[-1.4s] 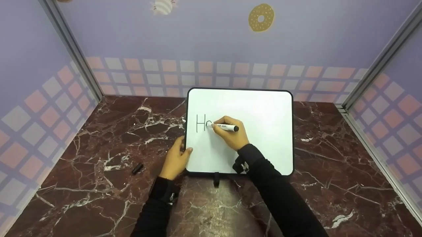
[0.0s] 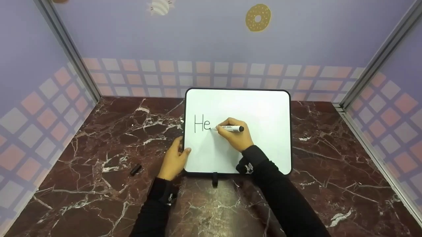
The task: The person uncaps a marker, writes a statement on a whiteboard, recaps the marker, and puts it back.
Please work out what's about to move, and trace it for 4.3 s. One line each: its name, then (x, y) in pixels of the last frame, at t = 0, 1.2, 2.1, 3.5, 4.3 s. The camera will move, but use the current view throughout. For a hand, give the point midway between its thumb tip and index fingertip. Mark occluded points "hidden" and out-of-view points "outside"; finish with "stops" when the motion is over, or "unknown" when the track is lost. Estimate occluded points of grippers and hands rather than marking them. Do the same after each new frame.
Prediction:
white marker with black end: (228, 128) (229, 117) (229, 121) (230, 127) (233, 119)
right hand: (215, 125) (216, 112) (215, 117) (218, 126) (220, 114)

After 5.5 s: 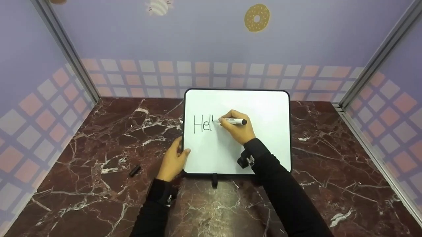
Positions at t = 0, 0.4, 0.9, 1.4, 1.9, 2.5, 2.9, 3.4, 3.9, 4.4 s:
white marker with black end: (231, 121) (232, 125) (232, 127) (234, 128) (237, 123) (235, 123) (234, 124) (235, 125) stops
right hand: (218, 118) (218, 122) (219, 126) (221, 127) (224, 120) (222, 119) (221, 121) (221, 124) stops

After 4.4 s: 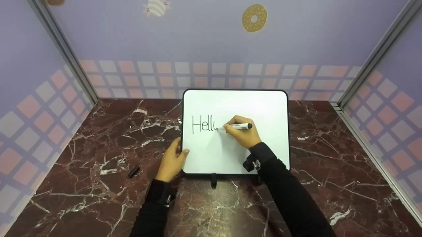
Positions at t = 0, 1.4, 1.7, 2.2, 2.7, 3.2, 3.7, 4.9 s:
white marker with black end: (236, 126) (235, 122) (234, 122) (233, 123) (243, 123) (245, 123) (242, 123) (244, 128)
right hand: (223, 124) (223, 118) (221, 118) (219, 119) (230, 118) (232, 118) (229, 118) (231, 124)

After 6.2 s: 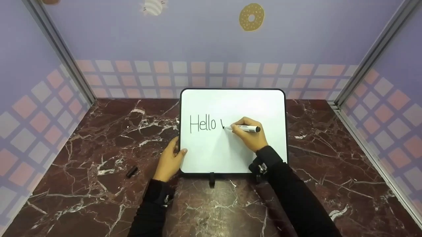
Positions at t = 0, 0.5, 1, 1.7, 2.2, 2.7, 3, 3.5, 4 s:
white marker with black end: (243, 128) (243, 124) (243, 123) (244, 125) (247, 129) (247, 130) (247, 128) (247, 122) (247, 120)
right hand: (230, 124) (230, 120) (231, 119) (232, 121) (234, 125) (235, 125) (235, 124) (234, 118) (235, 116)

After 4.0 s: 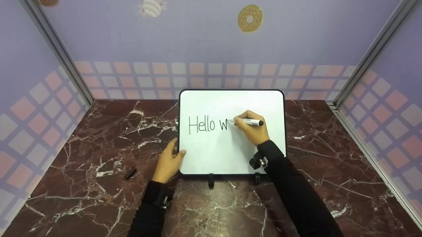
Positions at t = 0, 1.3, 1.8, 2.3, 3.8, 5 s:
white marker with black end: (246, 121) (248, 128) (250, 129) (252, 127) (254, 125) (255, 129)
right hand: (234, 117) (235, 124) (238, 126) (240, 123) (241, 120) (243, 125)

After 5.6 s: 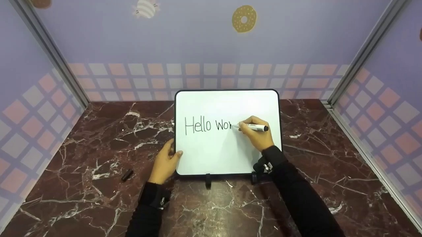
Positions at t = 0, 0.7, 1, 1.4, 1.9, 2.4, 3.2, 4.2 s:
right hand: (238, 123) (239, 121) (240, 120) (242, 117) (241, 118) (241, 121) (243, 125) (247, 120)

